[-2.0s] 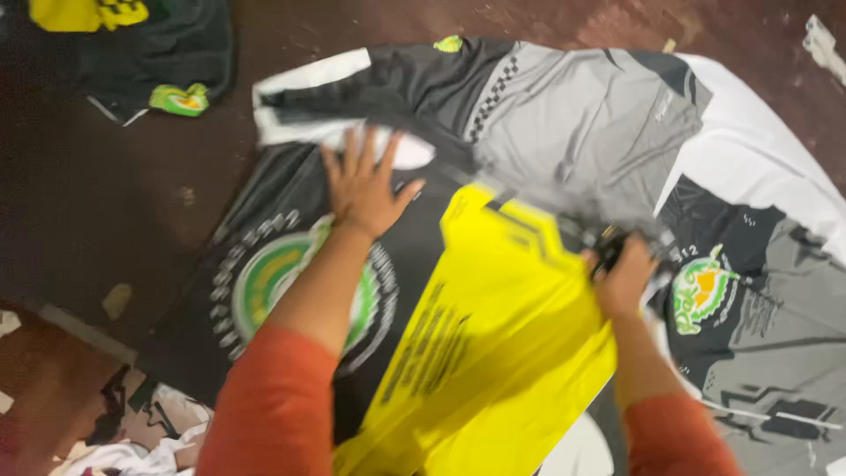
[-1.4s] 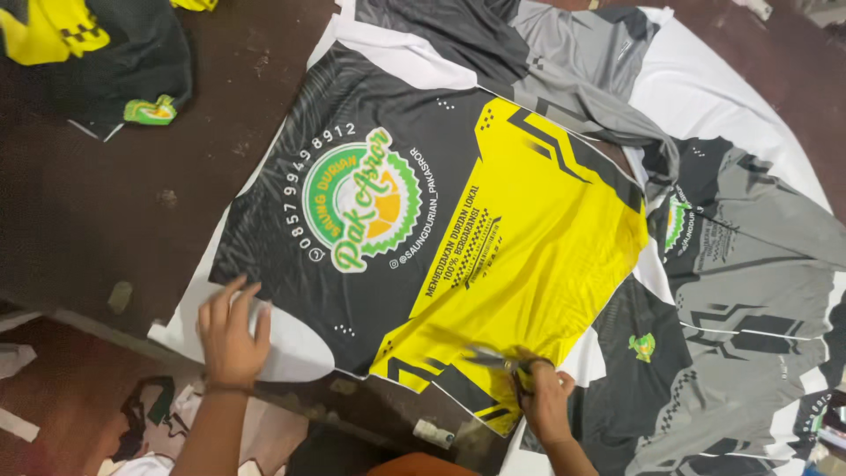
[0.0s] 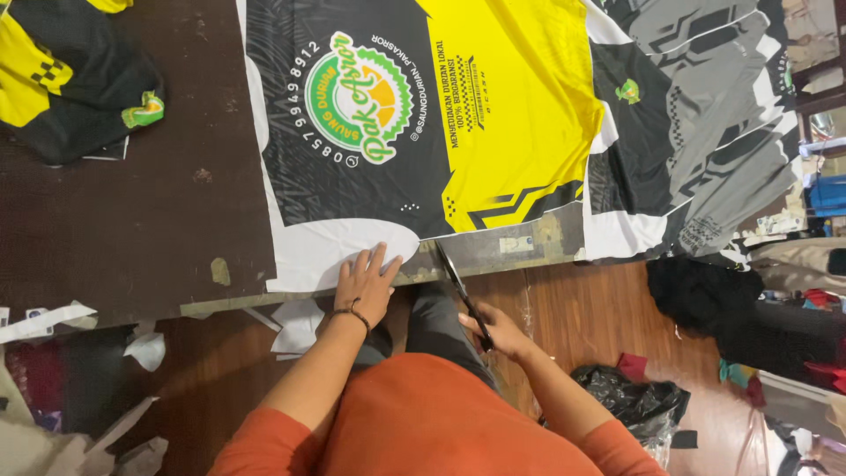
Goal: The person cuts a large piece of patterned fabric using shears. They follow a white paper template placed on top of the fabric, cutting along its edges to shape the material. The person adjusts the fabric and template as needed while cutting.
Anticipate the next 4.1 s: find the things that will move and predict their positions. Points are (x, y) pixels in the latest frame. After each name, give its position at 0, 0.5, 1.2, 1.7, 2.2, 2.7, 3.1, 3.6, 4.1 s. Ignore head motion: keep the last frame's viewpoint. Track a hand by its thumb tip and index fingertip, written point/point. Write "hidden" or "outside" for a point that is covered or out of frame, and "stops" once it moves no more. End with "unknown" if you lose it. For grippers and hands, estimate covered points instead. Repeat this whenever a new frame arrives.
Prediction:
black-handled fabric shears: (464, 296) (453, 290) (454, 281) (457, 264) (454, 251) (449, 238) (443, 232) (430, 221) (405, 216)
right hand: (456, 319)/(470, 328) (445, 310)/(461, 318) (449, 305)/(467, 307) (454, 284)/(470, 285) (456, 272)/(470, 268) (450, 260)/(470, 252) (444, 256)/(461, 245) (428, 243)/(446, 229) (406, 238)/(423, 222)

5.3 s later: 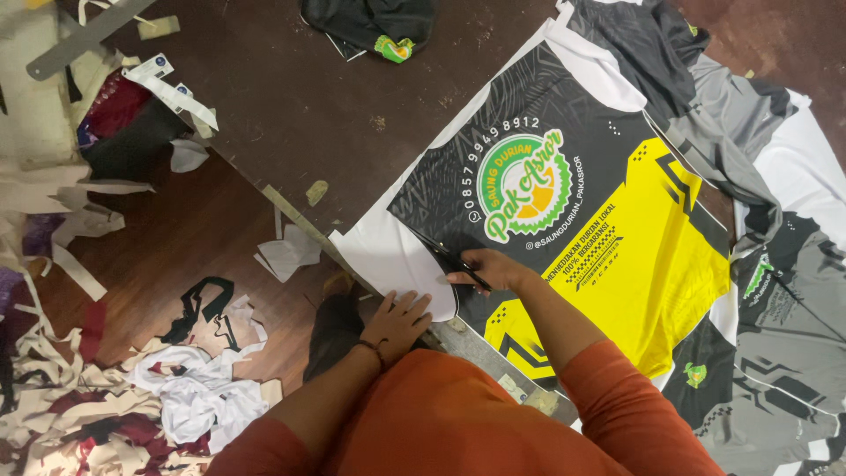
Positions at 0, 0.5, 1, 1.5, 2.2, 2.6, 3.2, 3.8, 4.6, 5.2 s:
black-handled fabric shears: (452, 260) (441, 253) (401, 275) (366, 249) (369, 236) (377, 231) (392, 215) (402, 198) (495, 340) (351, 303)
black and yellow printed jersey fabric: (568, 222) (568, 222) (568, 222) (568, 222) (568, 222) (568, 222) (568, 222) (568, 222) (571, 253) (589, 254)
white fabric offcut: (393, 259) (386, 257) (367, 208) (350, 218) (355, 212) (353, 211) (350, 208) (350, 203) (315, 200) (307, 197)
left hand: (421, 325)/(429, 316) (409, 330)/(415, 310) (363, 203)/(370, 189) (370, 212)/(370, 204) (370, 209)/(368, 203) (365, 206)/(363, 201) (360, 205)/(358, 200) (359, 203)/(360, 198) (346, 208)/(355, 209) (375, 220)/(396, 217)
right hand: (447, 282)/(470, 280) (432, 274)/(455, 272) (375, 282)/(379, 296) (340, 243)/(340, 262) (346, 219)/(346, 242) (359, 216)/(356, 240) (374, 206)/(372, 230) (382, 195)/(380, 219) (476, 337)/(500, 349) (330, 304)/(326, 319)

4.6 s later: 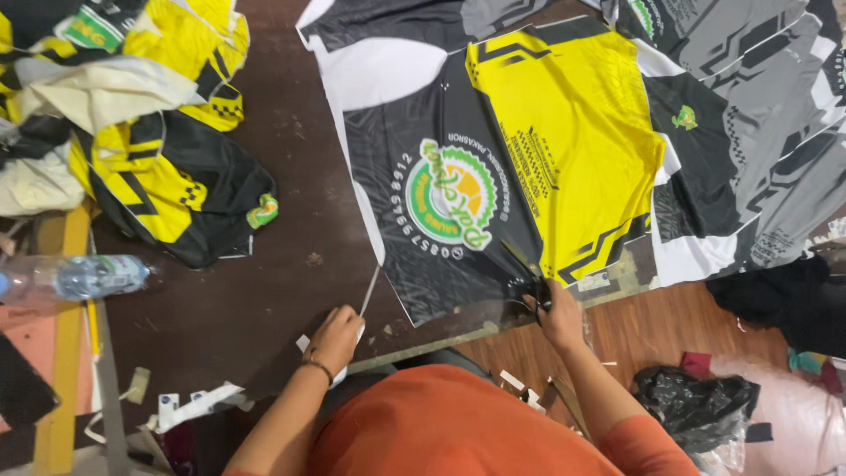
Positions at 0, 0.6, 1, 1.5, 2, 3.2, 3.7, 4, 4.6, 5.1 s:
black-handled fabric shears: (537, 284) (433, 382) (405, 363) (397, 363) (394, 359) (428, 336) (427, 325) (426, 318) (421, 304) (420, 294)
black and yellow printed jersey fabric: (509, 175) (517, 186) stops
white fabric offcut: (336, 357) (281, 365) stops
left hand: (357, 332)/(362, 326) (381, 319)/(389, 300) (388, 324)/(399, 309) (387, 318)/(407, 292) (391, 319)/(405, 294) (387, 320)/(399, 296) (392, 317)/(397, 296) stops
right hand: (524, 298)/(546, 284) (422, 402)/(433, 408) (384, 378)/(389, 394) (379, 374)/(384, 392) (376, 364)/(383, 386) (412, 352)/(426, 360) (413, 337)/(429, 346) (411, 326)/(424, 336) (403, 309)/(418, 322) (402, 302)/(418, 312)

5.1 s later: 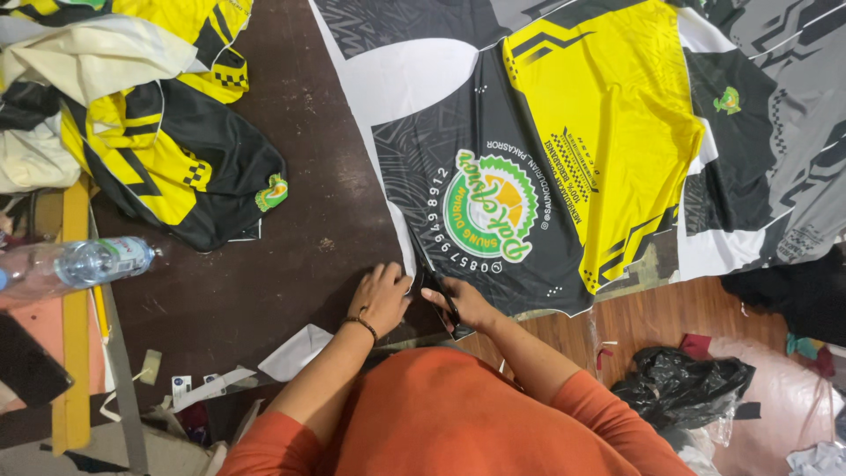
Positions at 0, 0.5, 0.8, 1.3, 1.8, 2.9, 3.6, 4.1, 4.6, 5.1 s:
black-handled fabric shears: (439, 284) (448, 273) (450, 260) (448, 243) (435, 262) (403, 255) (407, 254) (399, 241) stops
white fabric offcut: (295, 354) (295, 354) (295, 354) (295, 354) (336, 346) (321, 330) stops
left hand: (409, 301)/(408, 286) (407, 268)/(406, 244) (406, 269)/(405, 245) (403, 270)/(401, 246) (366, 255)/(362, 245) (380, 195)/(359, 179) (378, 196)/(358, 178) (373, 193)/(359, 166) (371, 190)/(363, 149) (372, 191)/(363, 149)
right hand: (421, 293)/(436, 302) (433, 285)/(450, 291) (435, 274)/(452, 278) (437, 263)/(455, 263) (423, 276)/(442, 286) (388, 265)/(401, 279) (388, 263)/(404, 277) (379, 247)/(394, 266) (376, 246)/(391, 265) (373, 240)/(390, 261)

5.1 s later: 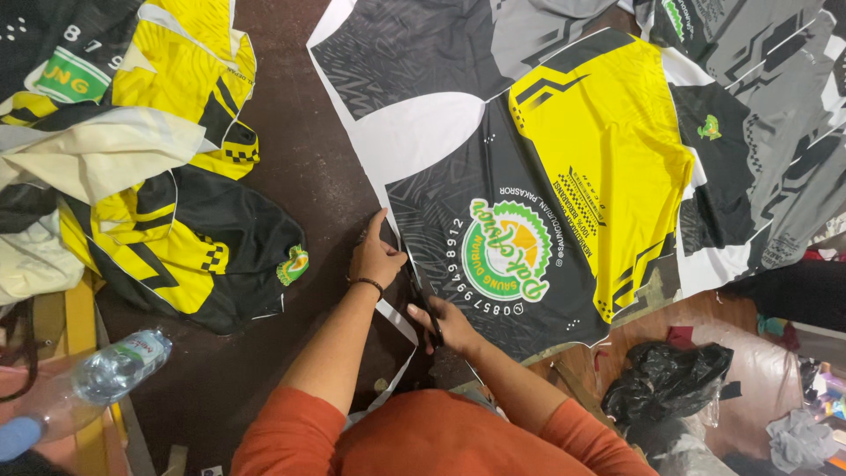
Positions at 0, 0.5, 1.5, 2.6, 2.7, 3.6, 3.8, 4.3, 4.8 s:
black-handled fabric shears: (423, 304) (419, 284) (407, 261) (539, 340) (559, 330) (657, 296) (630, 236) (536, 168) (520, 153)
black and yellow printed jersey fabric: (563, 221) (563, 221) (563, 221) (533, 257) (530, 257) (531, 297) (533, 302) (532, 292) (532, 292)
left hand: (398, 256)/(382, 211) (397, 259)/(383, 211) (394, 261)/(381, 212) (412, 262)/(404, 236) (415, 262)/(402, 237) (425, 351)/(417, 309) (452, 318)/(442, 294) (539, 257)/(525, 229) (530, 253)/(523, 224)
right hand: (406, 308)/(422, 324) (402, 289)/(414, 306) (389, 265)/(403, 283) (521, 351)/(543, 353) (540, 330)/(559, 333) (654, 320)/(661, 305) (632, 261)/(639, 245) (573, 185)/(551, 158) (551, 158)/(528, 139)

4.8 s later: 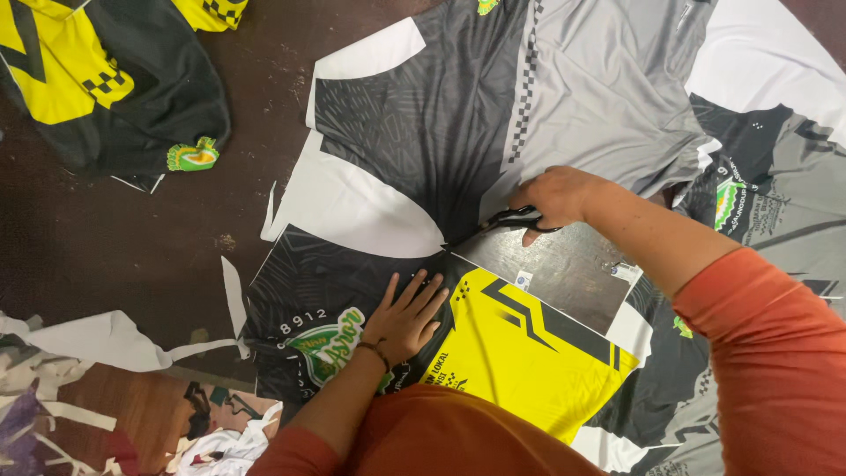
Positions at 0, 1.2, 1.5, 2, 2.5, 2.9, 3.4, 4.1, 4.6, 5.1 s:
black-handled fabric shears: (500, 222) (493, 243) (488, 247) (479, 262) (465, 272) (442, 274) (417, 273) (399, 275) (383, 273) (362, 269)
left hand: (438, 321)/(451, 290) (437, 321)/(451, 290) (437, 321)/(451, 290) (436, 324)/(449, 292) (434, 324)/(446, 293) (427, 329)/(434, 301) (366, 318)/(366, 289) (363, 317)/(362, 289) stops
right hand: (523, 248)/(517, 215) (511, 274)/(507, 244) (504, 282)/(504, 254) (486, 291)/(488, 267) (469, 303)/(481, 282) (450, 308)/(462, 287) (416, 312)/(442, 292) (389, 311)/(421, 293) (381, 301)/(403, 287) (357, 297)/(380, 284)

